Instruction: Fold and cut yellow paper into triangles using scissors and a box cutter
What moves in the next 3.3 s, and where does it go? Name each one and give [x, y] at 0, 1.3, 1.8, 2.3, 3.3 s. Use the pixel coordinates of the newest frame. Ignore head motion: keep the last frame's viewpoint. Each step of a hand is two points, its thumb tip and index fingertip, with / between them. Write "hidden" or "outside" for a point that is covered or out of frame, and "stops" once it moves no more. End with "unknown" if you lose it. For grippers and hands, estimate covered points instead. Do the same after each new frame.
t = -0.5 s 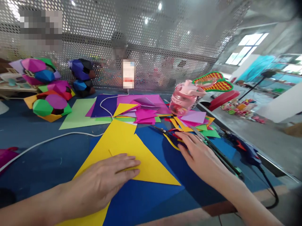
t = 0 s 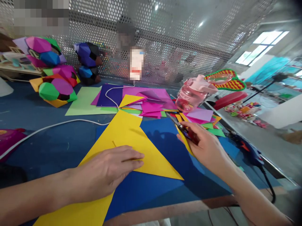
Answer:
red and yellow handled scissors: [183, 131] [168, 153] [194, 157] [209, 164] [151, 154]
pointed yellow paper piece: [145, 156] [136, 149] [138, 151] [141, 152] [131, 147]
left hand: [129, 168]/[145, 165] [135, 176]/[135, 180] [127, 176]/[141, 173] [125, 179]/[139, 174] [128, 171]/[131, 176]
right hand: [181, 138]/[178, 126] [155, 158]/[154, 157] [178, 159]/[179, 161] [189, 164]/[191, 167] [140, 159]/[145, 156]

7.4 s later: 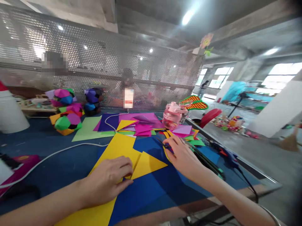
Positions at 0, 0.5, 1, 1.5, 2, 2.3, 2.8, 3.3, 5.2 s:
pointed yellow paper piece: [140, 163] [135, 163] [121, 141] [121, 144] [123, 145] [123, 144] [126, 148] [127, 146] [119, 153]
left hand: [131, 178]/[131, 179] [122, 163]/[125, 164] [121, 144]/[122, 143] [120, 149]/[121, 144] [117, 149]/[116, 150] [115, 148]/[114, 148] [120, 151]/[117, 153] [115, 148]/[117, 150] unknown
right hand: [167, 149]/[163, 145] [137, 159]/[137, 155] [125, 143]/[126, 142] [128, 149]/[124, 147] [129, 150]/[124, 147] [129, 149]/[126, 147] [128, 152]/[124, 149] [132, 147]/[126, 147] [136, 161]/[122, 151]

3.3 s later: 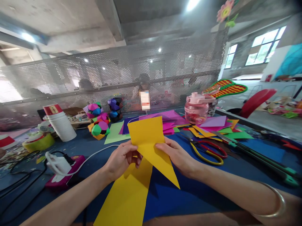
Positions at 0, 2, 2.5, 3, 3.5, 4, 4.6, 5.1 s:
pointed yellow paper piece: [149, 143] [142, 150] [149, 137] [148, 139] [146, 138] [146, 139] [151, 146] [150, 145]
right hand: [154, 143]/[149, 145] [160, 157]/[145, 147] [154, 145]/[153, 146] [152, 144]/[154, 149] [151, 145]/[153, 152] [152, 146]/[151, 149] [160, 135]/[164, 142] [154, 145]/[154, 149]

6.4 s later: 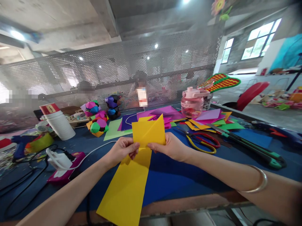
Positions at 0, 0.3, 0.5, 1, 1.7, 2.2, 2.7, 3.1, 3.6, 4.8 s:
red and yellow handled scissors: [196, 138] [196, 138] [196, 138] [196, 138] [196, 138] [196, 138] [196, 138] [196, 138] [196, 138] [151, 144]
pointed yellow paper piece: [149, 133] [149, 134] [145, 139] [140, 137] [149, 123] [141, 133] [140, 134] [144, 154] [147, 162] [144, 164]
left hand: [144, 144]/[137, 154] [142, 144]/[132, 157] [145, 150]/[138, 163] [144, 148]/[136, 158] [129, 130]/[120, 145] [142, 141]/[133, 150] [141, 141]/[130, 157] [133, 137]/[129, 147] [146, 163]/[152, 153] [145, 163]/[152, 157]
right hand: [147, 146]/[149, 148] [147, 147]/[151, 151] [145, 154]/[147, 156] [146, 152]/[148, 153] [154, 134]/[159, 139] [150, 140]/[156, 146] [153, 134]/[158, 141] [155, 143]/[162, 147] [156, 149]/[162, 152] [148, 145]/[148, 143]

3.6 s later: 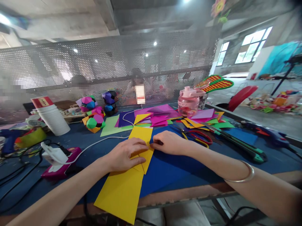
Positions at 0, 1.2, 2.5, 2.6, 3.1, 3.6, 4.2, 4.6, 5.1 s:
red and yellow handled scissors: [193, 134] [150, 139] [155, 132] [155, 134] [158, 132] [180, 132] stops
green and black box cutter: [238, 144] [238, 144] [238, 144] [238, 144] [238, 144] [228, 144] [215, 143] [183, 152] [179, 156]
pointed yellow paper piece: [144, 157] [142, 159] [145, 157] [145, 158] [145, 157] [145, 157] [137, 160] [140, 163] [138, 160]
left hand: [144, 159]/[149, 149] [143, 158]/[150, 153] [140, 156]/[149, 151] [139, 156]/[149, 152] [140, 155]/[150, 151] [140, 156]/[149, 151] [145, 149]/[136, 141] [145, 155]/[141, 139] [145, 154]/[147, 141]
right hand: [153, 145]/[159, 148] [146, 141]/[146, 139] [152, 139]/[150, 135] [151, 141]/[149, 137] [156, 137]/[153, 134] [198, 127]/[197, 124] [214, 148]/[212, 137] [185, 157]/[179, 146] [183, 162]/[176, 150]

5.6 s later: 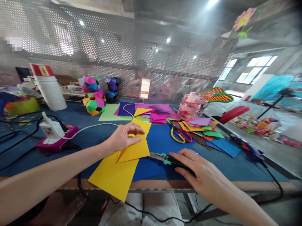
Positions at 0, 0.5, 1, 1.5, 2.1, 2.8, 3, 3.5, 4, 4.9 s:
green and black box cutter: [174, 161] [172, 158] [177, 160] [176, 158] [175, 162] [173, 166] [173, 168] [195, 166] [191, 166] [188, 171]
pointed yellow paper piece: [136, 149] [134, 152] [141, 152] [146, 152] [146, 154] [146, 155] [147, 155] [164, 156] [158, 157] hidden
left hand: [142, 138]/[145, 135] [144, 139]/[147, 141] [145, 139]/[149, 135] [150, 150]/[155, 146] [150, 153]/[159, 148] [150, 153]/[159, 147] [150, 154]/[160, 147] [168, 153]/[170, 143] [161, 157]/[170, 150] unknown
right hand: [179, 166]/[170, 155] [176, 164]/[168, 152] [181, 164]/[170, 153] [185, 163]/[169, 152] [191, 172]/[165, 159] [190, 177]/[163, 162] [192, 181]/[164, 165] [214, 174]/[184, 161] [208, 174]/[179, 160] [208, 182]/[178, 166]

